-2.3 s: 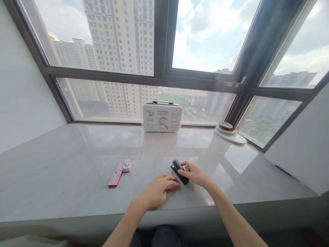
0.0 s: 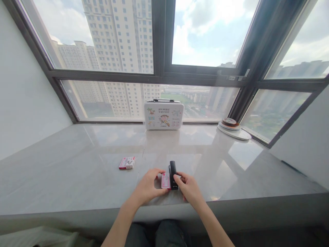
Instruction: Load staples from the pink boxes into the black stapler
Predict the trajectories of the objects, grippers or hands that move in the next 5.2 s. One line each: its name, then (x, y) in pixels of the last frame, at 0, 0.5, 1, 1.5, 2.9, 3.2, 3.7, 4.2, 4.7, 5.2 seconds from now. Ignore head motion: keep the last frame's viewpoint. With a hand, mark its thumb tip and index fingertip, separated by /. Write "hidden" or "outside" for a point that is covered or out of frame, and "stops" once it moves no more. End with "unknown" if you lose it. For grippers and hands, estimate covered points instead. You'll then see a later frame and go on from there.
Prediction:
black stapler: (173, 175) (173, 175) (173, 175) (173, 175) (173, 175) (173, 175) (172, 174) (171, 175) (176, 173) (214, 167)
pink staple box: (123, 163) (123, 163) (123, 163) (122, 174) (167, 178) (167, 178) (165, 179) (165, 178) (169, 177) (209, 171)
small white patterned box: (131, 162) (131, 162) (131, 162) (131, 162) (131, 162) (138, 161) (162, 165) (163, 165) (167, 165) (203, 160)
left hand: (166, 190)/(166, 174) (169, 190)/(169, 171) (147, 170)/(147, 163) (123, 179)/(124, 169) (143, 165)/(142, 162) (140, 160)/(134, 166) (164, 166)/(160, 176) (165, 167)/(158, 177) (170, 167)/(165, 180) (205, 163)/(203, 172)
right hand: (175, 175)/(174, 174) (175, 176)/(172, 175) (183, 172)/(180, 171) (180, 176)/(180, 173) (174, 192)/(179, 172) (171, 193)/(175, 174) (169, 192)/(169, 177) (169, 192)/(170, 180) (173, 190)/(173, 180) (213, 182)/(210, 177)

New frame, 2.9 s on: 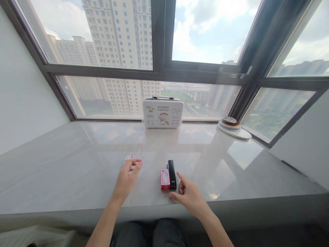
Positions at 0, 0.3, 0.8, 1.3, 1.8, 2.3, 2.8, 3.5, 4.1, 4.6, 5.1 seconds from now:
black stapler: (172, 174) (172, 175) (170, 174) (169, 174) (174, 173) (214, 167) (216, 168) stops
pink staple box: (165, 178) (165, 178) (163, 179) (163, 178) (168, 177) (208, 170) (212, 171) stops
small white patterned box: (129, 159) (136, 160) (161, 165) (161, 165) (166, 164) (202, 160) (205, 161) stops
left hand: (140, 164)/(140, 162) (137, 159)/(132, 165) (162, 166)/(158, 176) (164, 167)/(156, 177) (168, 166)/(163, 180) (205, 162)/(202, 172) (177, 152)/(179, 162) (156, 171)/(154, 160) stops
right hand: (172, 193)/(177, 172) (169, 194)/(174, 174) (167, 193)/(168, 177) (167, 192)/(168, 180) (171, 190)/(172, 180) (212, 183)/(209, 177) (228, 181)/(228, 178) (170, 170)/(174, 159) unknown

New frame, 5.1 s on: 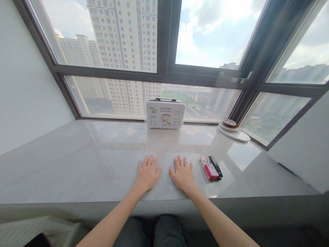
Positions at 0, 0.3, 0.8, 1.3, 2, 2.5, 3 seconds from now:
left hand: (159, 168)/(157, 158) (161, 168)/(161, 159) (170, 166)/(173, 158) (169, 165)/(173, 158) (172, 175)/(175, 166) (171, 176)/(175, 169) (171, 176)/(173, 170)
right hand: (171, 168)/(175, 159) (171, 168)/(173, 158) (171, 167)/(174, 159) (171, 167)/(173, 158) (173, 175)/(174, 164) (173, 176)/(174, 167) (175, 176)/(175, 170)

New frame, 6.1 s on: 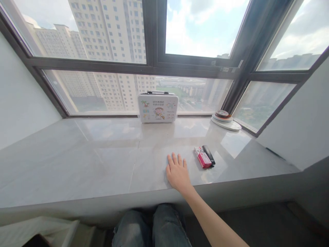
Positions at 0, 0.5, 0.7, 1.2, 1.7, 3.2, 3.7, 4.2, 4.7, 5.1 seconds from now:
black stapler: (209, 156) (209, 156) (209, 156) (209, 156) (195, 156) (177, 161) (173, 160) (156, 157) (169, 160) (169, 160)
pink staple box: hidden hidden hidden hidden hidden (151, 166) (157, 172) (158, 175) (159, 174) (161, 173)
pink staple box: (204, 159) (204, 159) (204, 159) (204, 159) (190, 159) (135, 155) stops
small white patterned box: (198, 150) (198, 150) (198, 150) (198, 150) (188, 149) (156, 147) stops

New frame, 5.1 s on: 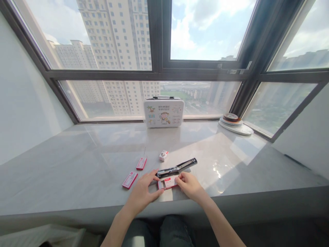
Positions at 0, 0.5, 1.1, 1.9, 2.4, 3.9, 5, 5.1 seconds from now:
black stapler: (176, 169) (176, 169) (177, 169) (177, 170) (167, 168) (165, 169) (170, 162) (168, 162)
pink staple box: (168, 183) (164, 184) (162, 184) (169, 181) (169, 181) hidden hidden hidden
pink staple box: (141, 163) (141, 163) (141, 163) (141, 163) (141, 163) (141, 164) (156, 154) (155, 154)
left hand: (161, 190)/(160, 181) (161, 190)/(161, 180) (160, 189)/(161, 181) (165, 182)/(165, 176) (166, 184)/(165, 174) (145, 175)/(140, 159) (163, 162)/(163, 153) (161, 163)/(161, 154)
right hand: (176, 177)/(178, 183) (165, 171)/(163, 171) (165, 184)/(164, 185) (187, 176)/(191, 180) (166, 166)/(169, 163) (163, 170)/(166, 166) (168, 153)/(169, 160) (166, 154)/(166, 160)

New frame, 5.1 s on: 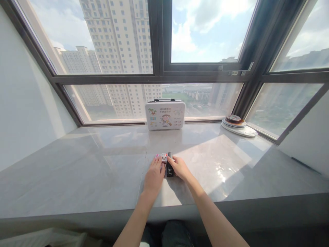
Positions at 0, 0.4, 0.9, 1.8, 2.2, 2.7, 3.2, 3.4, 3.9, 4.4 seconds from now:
black stapler: (170, 165) (160, 171) (138, 174) stops
pink staple box: (157, 157) (148, 162) (126, 167) stops
small white patterned box: (164, 158) (154, 163) (132, 167) stops
left hand: (163, 166)/(163, 157) (153, 171)/(155, 163) (131, 175)/(134, 167) (130, 173)/(133, 166) (125, 174)/(128, 165) (169, 179)/(169, 167) stops
right hand: (167, 157)/(168, 163) (158, 164)/(157, 166) (139, 172)/(140, 169) (138, 185)/(136, 179) (151, 179)/(155, 165) (177, 177)/(175, 165) stops

